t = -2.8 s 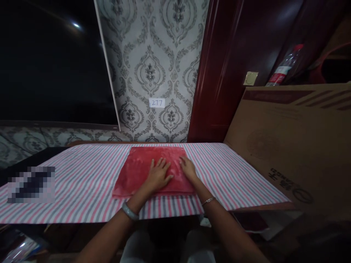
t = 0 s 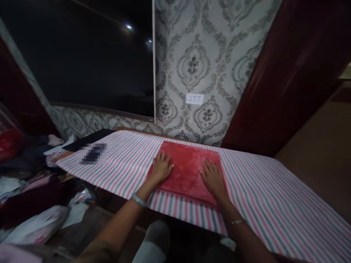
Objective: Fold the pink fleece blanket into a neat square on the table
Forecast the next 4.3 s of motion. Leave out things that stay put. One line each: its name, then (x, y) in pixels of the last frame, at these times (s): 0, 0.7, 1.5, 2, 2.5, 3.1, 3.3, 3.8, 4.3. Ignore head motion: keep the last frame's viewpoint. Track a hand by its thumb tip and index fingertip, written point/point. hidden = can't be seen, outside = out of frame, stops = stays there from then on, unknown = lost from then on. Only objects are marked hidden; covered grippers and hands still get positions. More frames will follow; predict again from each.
left hand: (173, 165)/(171, 157) (165, 146)/(165, 149) (166, 150)/(164, 149) (170, 153)/(171, 150) unknown

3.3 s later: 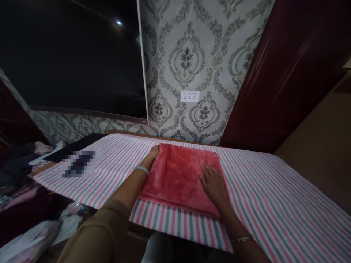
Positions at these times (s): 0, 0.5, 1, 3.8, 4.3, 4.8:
left hand: (162, 149)/(163, 152) (164, 153)/(165, 152) (167, 151)/(163, 151) (157, 168)/(155, 166) unknown

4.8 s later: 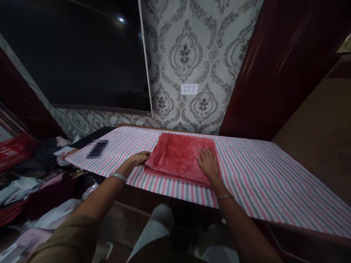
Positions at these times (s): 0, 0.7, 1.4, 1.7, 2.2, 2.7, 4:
right hand: (198, 156)/(198, 149) (197, 156)/(198, 150) (197, 156)/(198, 149) (197, 156)/(197, 149) (196, 142)/(199, 137) stops

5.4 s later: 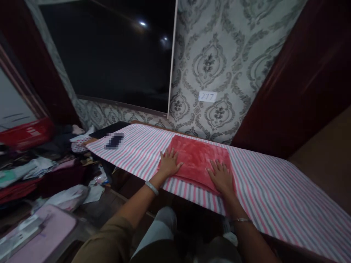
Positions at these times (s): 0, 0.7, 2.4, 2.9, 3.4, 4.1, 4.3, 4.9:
folded pink fleece blanket: (199, 164) (200, 165) (222, 153) (270, 168) (340, 202) (236, 156) (221, 169) (220, 169)
left hand: (184, 162)/(179, 152) (172, 159)/(166, 151) unknown
right hand: (209, 168)/(211, 160) (230, 182)/(236, 180) (250, 151)/(250, 145) outside unknown

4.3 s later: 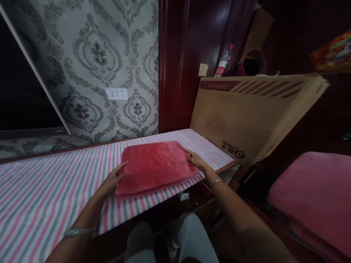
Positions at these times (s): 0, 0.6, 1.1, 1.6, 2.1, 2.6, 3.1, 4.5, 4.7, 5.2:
left hand: (131, 170)/(130, 160) (127, 173)/(121, 165) (133, 191)/(128, 173) (131, 176)/(125, 165) (125, 186)/(116, 176) (125, 187)/(118, 176) (124, 186)/(118, 176) (125, 187)/(119, 176) (125, 187)/(118, 176) (130, 202)/(126, 179)
right hand: (186, 159)/(181, 147) (187, 161)/(186, 156) (192, 167)/(190, 165) (188, 164)/(188, 158) (190, 173)/(189, 166) (190, 173)/(188, 167) (190, 173)/(188, 168) (190, 174)/(188, 171) stops

